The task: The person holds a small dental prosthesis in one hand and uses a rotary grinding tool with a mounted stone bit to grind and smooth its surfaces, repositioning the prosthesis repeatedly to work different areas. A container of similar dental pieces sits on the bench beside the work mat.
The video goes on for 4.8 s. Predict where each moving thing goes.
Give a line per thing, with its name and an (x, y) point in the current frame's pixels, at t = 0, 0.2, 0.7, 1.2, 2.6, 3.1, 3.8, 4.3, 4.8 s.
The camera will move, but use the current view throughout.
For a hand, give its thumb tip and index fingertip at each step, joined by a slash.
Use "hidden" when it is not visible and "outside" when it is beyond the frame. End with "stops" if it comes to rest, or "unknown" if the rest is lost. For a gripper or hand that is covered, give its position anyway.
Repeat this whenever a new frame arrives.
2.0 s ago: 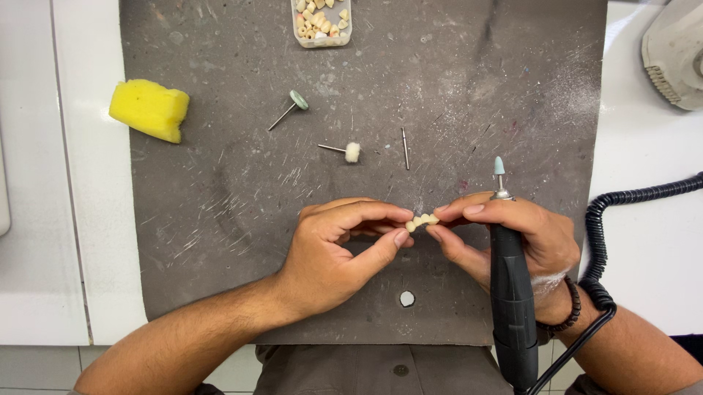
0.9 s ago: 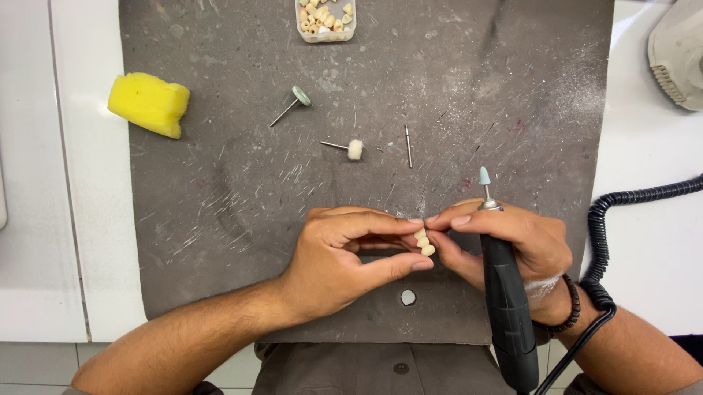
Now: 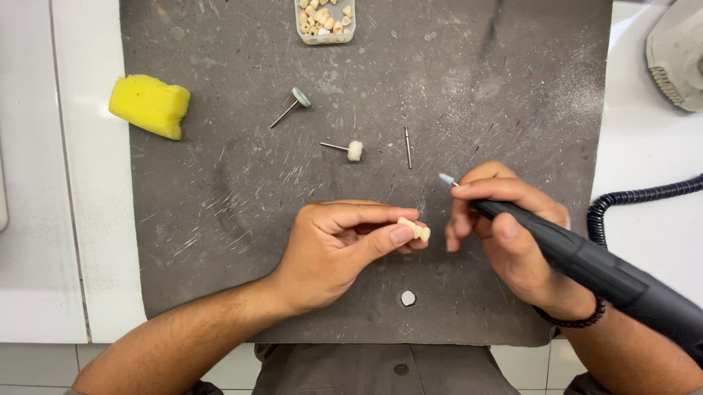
black rotary grinding tool: (599, 271) (598, 257) (581, 290) (574, 292) (566, 304) (566, 304) (554, 298) stops
left hand: (400, 231)/(416, 213) (392, 222)/(411, 215) (395, 230)/(413, 221) (395, 229)/(413, 220) (392, 226)/(412, 217) (390, 225)/(411, 216) stops
right hand: (499, 218)/(467, 197) (500, 233)/(486, 219) (455, 266)/(467, 245) (446, 266)/(458, 243) (441, 261)/(456, 242) (438, 263)/(454, 244) (437, 250)/(451, 228) (434, 255)/(447, 237) (436, 252)/(447, 235)

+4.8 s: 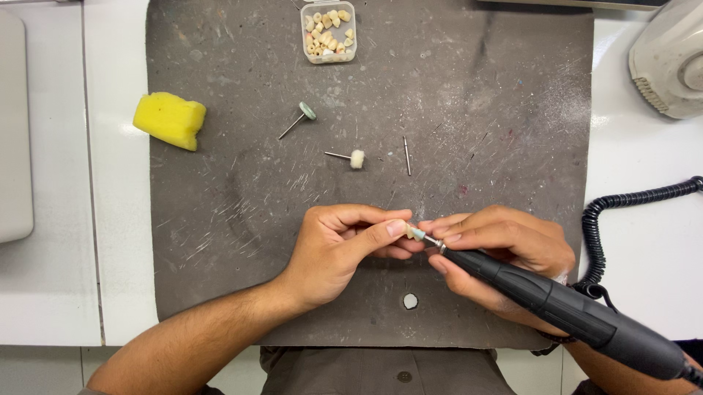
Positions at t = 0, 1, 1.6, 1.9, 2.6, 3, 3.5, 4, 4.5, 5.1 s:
ivory three-tooth dental bridge: (411, 230) (412, 233) (412, 231) (411, 232) (412, 233) (412, 234) (414, 236) (424, 233) (425, 231) (416, 237)
black rotary grinding tool: (552, 302) (550, 305) (549, 310) (551, 313) (548, 316) (545, 311) (511, 306) (509, 301) (531, 300) (509, 306)
left hand: (392, 226)/(410, 217) (393, 227)/(409, 220) (392, 227)/(410, 218) (393, 228)/(411, 219) (393, 227)/(409, 220) (394, 228)/(411, 218) (402, 235)/(419, 208) (408, 247)/(425, 228) (401, 236)/(414, 227) (403, 243)/(415, 223)
right hand: (438, 258)/(447, 240) (435, 258)/(447, 238) (432, 266)/(447, 245) (435, 269)/(448, 245) (432, 269)/(448, 248) (437, 257)/(450, 235) (432, 257)/(456, 220) (431, 255)/(461, 213) (443, 245)/(471, 209) (430, 256)/(454, 217)

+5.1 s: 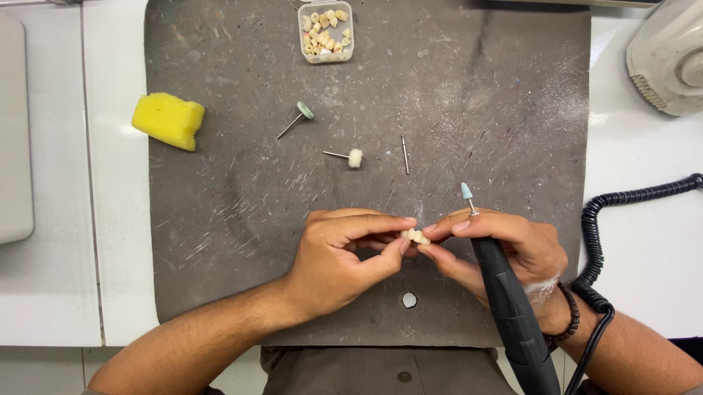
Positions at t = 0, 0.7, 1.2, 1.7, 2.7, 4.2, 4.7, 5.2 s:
ivory three-tooth dental bridge: (415, 236) (404, 246) (409, 229) (408, 184) (396, 210) (410, 239) stops
black rotary grinding tool: (509, 304) (466, 316) (493, 295) (490, 244) (493, 266) (506, 295) stops
left hand: (402, 242)/(414, 222) (399, 242)/(406, 233) (401, 246)/(410, 218) (345, 158)/(339, 171) (393, 220)/(395, 203) (400, 254)/(398, 235) stops
right hand: (429, 255)/(453, 215) (419, 272)/(428, 255) (426, 239)/(440, 207) (421, 194)/(439, 156) (412, 217)/(424, 179) (433, 249)/(451, 209) stops

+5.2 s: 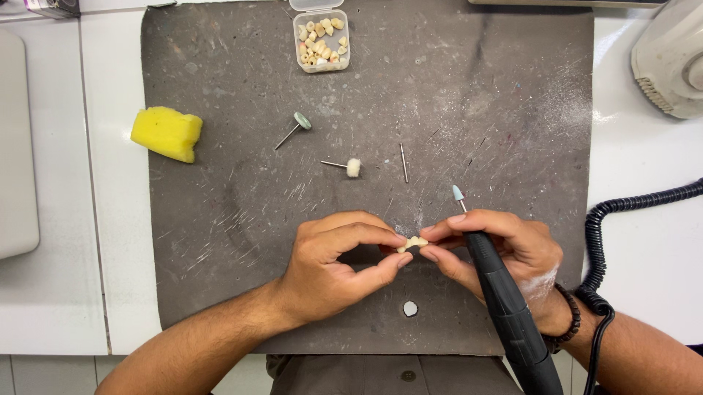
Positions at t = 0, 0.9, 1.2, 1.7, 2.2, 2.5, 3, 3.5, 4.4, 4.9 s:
ivory three-tooth dental bridge: (413, 242) (413, 245) (413, 244) (413, 242) (416, 241) (416, 244) (416, 238) (419, 246) (400, 226) (415, 243)
black rotary grinding tool: (505, 301) (533, 294) (529, 293) (514, 299) (516, 298) (516, 300) (515, 299) (515, 303) (590, 282) (579, 277)
left hand: (404, 260)/(402, 242) (399, 255)/(396, 247) (400, 256)/(396, 246) (404, 258)/(399, 241) (406, 258)/(401, 243) (405, 257)/(400, 240) (403, 250)/(399, 236) (399, 243)/(415, 216) (389, 224)/(397, 210) (393, 239)/(406, 229)
right hand: (437, 254)/(450, 216) (464, 230)/(467, 213) (457, 238)/(466, 212) (442, 243)/(465, 207) (447, 240)/(467, 205) (447, 248)/(471, 210) (449, 245)/(471, 207) (444, 251)/(468, 213) (479, 254)/(465, 229) (455, 267)/(458, 250)

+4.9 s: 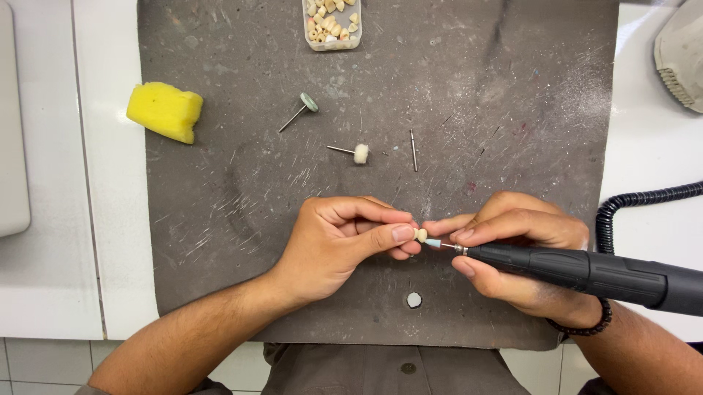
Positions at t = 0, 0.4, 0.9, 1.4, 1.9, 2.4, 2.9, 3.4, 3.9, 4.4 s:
black rotary grinding tool: (585, 272) (583, 276) (579, 277) (573, 284) (576, 282) (573, 283) (574, 287) (571, 290) stops
right hand: (458, 259)/(463, 242) (455, 261)/(458, 243) (455, 251)/(458, 234) (446, 259)/(450, 242) (447, 256)/(452, 237) (444, 260)/(449, 243) (448, 250)/(456, 234) (446, 256)/(453, 238) stops

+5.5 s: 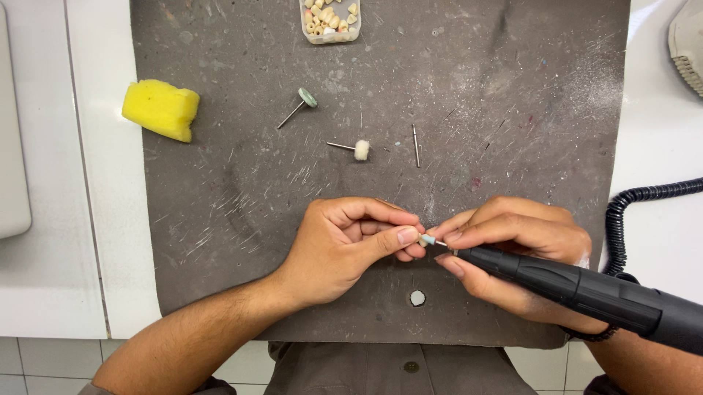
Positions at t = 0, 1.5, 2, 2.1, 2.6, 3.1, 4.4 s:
ivory three-tooth dental bridge: (423, 239) (420, 235) (428, 246) (426, 239) (430, 227) stops
black rotary grinding tool: (578, 289) (571, 292) (593, 261) (582, 270) (551, 295) stops
left hand: (402, 232)/(414, 223) (401, 230)/(411, 223) (407, 241)/(422, 230) (405, 234)/(419, 219) (411, 239)/(425, 220) (408, 241)/(414, 199) (401, 239)/(408, 206)
right hand: (449, 260)/(452, 242) (446, 262)/(448, 244) (477, 213)/(469, 190) (469, 220)/(459, 196) (449, 234)/(473, 196) (449, 245)/(475, 204) (446, 240)/(465, 198)

